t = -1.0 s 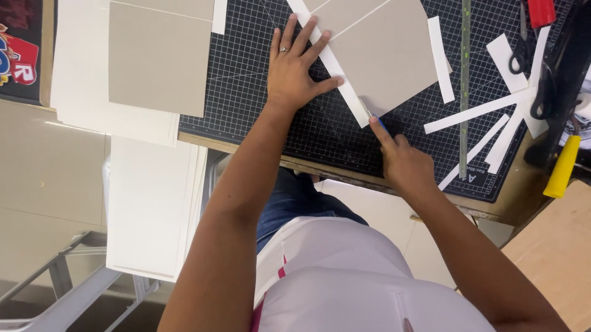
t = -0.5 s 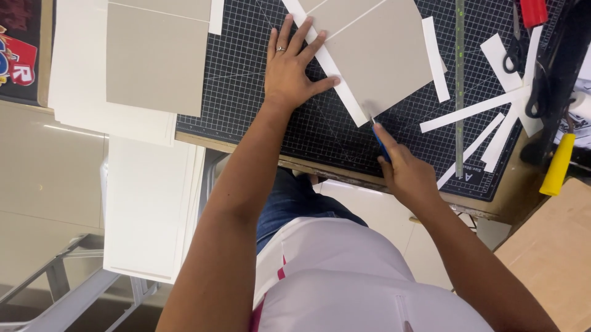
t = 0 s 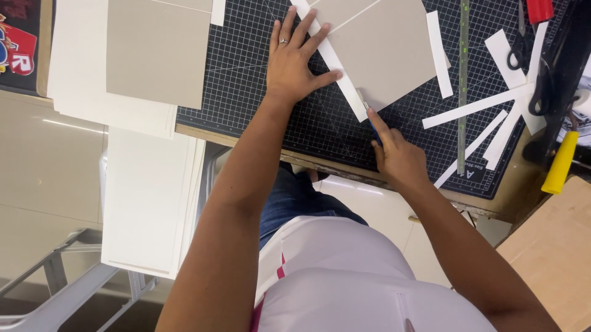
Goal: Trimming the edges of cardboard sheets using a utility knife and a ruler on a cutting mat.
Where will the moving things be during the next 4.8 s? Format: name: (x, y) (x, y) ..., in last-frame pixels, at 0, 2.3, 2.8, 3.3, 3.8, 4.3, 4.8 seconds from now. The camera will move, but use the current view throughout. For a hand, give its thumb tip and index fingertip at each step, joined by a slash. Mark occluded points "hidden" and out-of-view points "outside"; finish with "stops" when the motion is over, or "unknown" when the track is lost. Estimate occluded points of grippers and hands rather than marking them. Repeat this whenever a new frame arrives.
grey cardboard sheet with white border: (356, 28) outside (308, 57) (315, 61) (315, 61) (317, 58) (338, 69)
blue utility knife: (373, 124) (443, 85) (420, 74) (468, 47) (462, 46) (425, 96) (447, 18)
white paper strip: (346, 88) (355, 90) (393, 76) (396, 84) (401, 83) (398, 82) outside
white paper strip: (440, 55) (442, 42) outside outside outside outside outside
left hand: (343, 74)/(329, 25) outside (247, 108)/(201, 79) (324, 105)/(325, 86) (370, 75)/(386, 64) (350, 30)/(363, 3) (311, 53)/(306, 7)
right hand: (374, 142)/(373, 112) (422, 96)/(442, 87) (402, 93)/(428, 76) (444, 64)/(469, 45) (433, 78)/(461, 57) (407, 99)/(429, 89) (420, 28)/(452, 15)

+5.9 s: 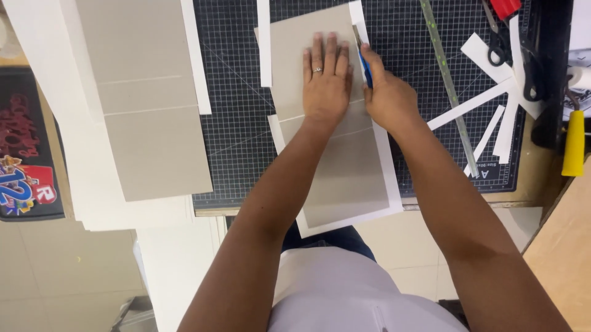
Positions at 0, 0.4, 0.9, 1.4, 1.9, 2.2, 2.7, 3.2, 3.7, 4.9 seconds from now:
grey cardboard sheet with white border: (331, 124) (329, 119) (330, 119) (330, 120) (329, 122) (321, 120) (298, 125) (293, 124) stops
blue utility knife: (365, 65) (371, 93) (377, 118) (379, 124) (401, 122) (399, 134) (433, 106) (415, 84) (441, 126) (367, 162)
white paper strip: (363, 41) (363, 41) (363, 41) (363, 41) (363, 60) (366, 68) (378, 124) (371, 124) (373, 125) (386, 122)
white paper strip: (265, 43) (265, 43) (265, 43) (265, 43) (265, 55) (266, 54) (314, 45) hidden hidden hidden
left hand: (352, 69)/(346, 43) (353, 67)/(345, 41) (352, 67)/(345, 42) (352, 67)/(345, 41) (346, 70)/(346, 53) (328, 111)/(312, 88) (331, 115)/(330, 84) (334, 118)/(339, 107) (360, 133)/(355, 131) (363, 134)/(364, 131)
right hand: (365, 87)/(366, 48) (372, 113)/(371, 74) (381, 140)/(377, 101) (383, 145)/(377, 108) (391, 143)/(409, 106) (383, 153)/(413, 120) (408, 115)/(433, 98) (395, 105)/(413, 86) (418, 149)/(450, 115) (378, 183)/(369, 157)

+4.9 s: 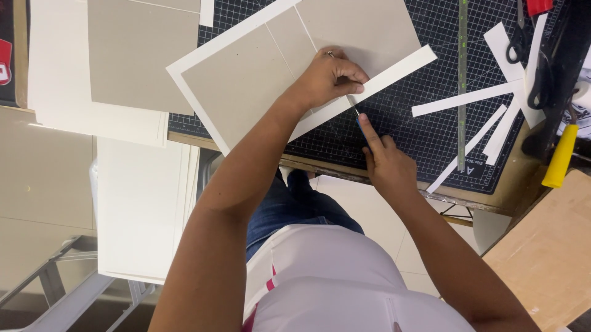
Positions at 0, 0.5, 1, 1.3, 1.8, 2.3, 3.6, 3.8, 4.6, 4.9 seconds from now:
grey cardboard sheet with white border: (295, 63) (296, 64) (296, 65) (298, 68) (298, 68) (292, 69) (276, 31) outside outside outside
blue utility knife: (361, 124) (363, 125) (372, 146) (443, 160) (445, 164) (364, 16) (461, 124) (447, 122) (400, 108) (403, 107)
white paper strip: (394, 73) (393, 76) (390, 81) (413, 46) (452, 85) stops
left hand: (365, 91)/(367, 88) (365, 90)/(364, 87) (367, 90)/(366, 87) (389, 73)/(393, 72) (361, 136)/(368, 120) (235, 148)/(219, 137) (174, 111)/(173, 98) (95, 95)/(92, 83) (62, 53)/(57, 28) (153, 91)/(148, 66)
right hand: (366, 151)/(364, 119) (376, 151)/(362, 117) (377, 167)/(379, 131) (419, 163)/(438, 148) (425, 166)/(442, 150) (354, 48)/(371, 13) (439, 130)/(453, 124) (424, 124)/(435, 119) (385, 112)/(388, 107) (387, 111)/(391, 106)

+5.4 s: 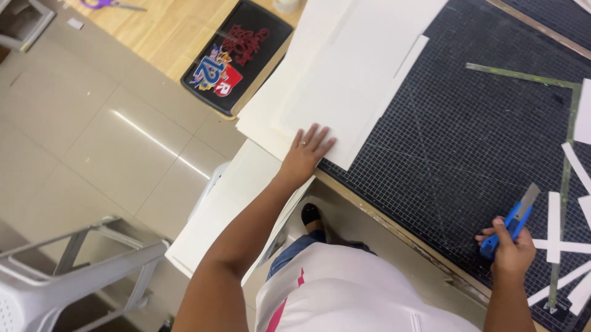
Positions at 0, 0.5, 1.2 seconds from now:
grey cardboard sheet with white border: (356, 78) (372, 61) (372, 61)
left hand: (309, 156)/(334, 139) (228, 217)/(210, 201) (209, 200)/(209, 199)

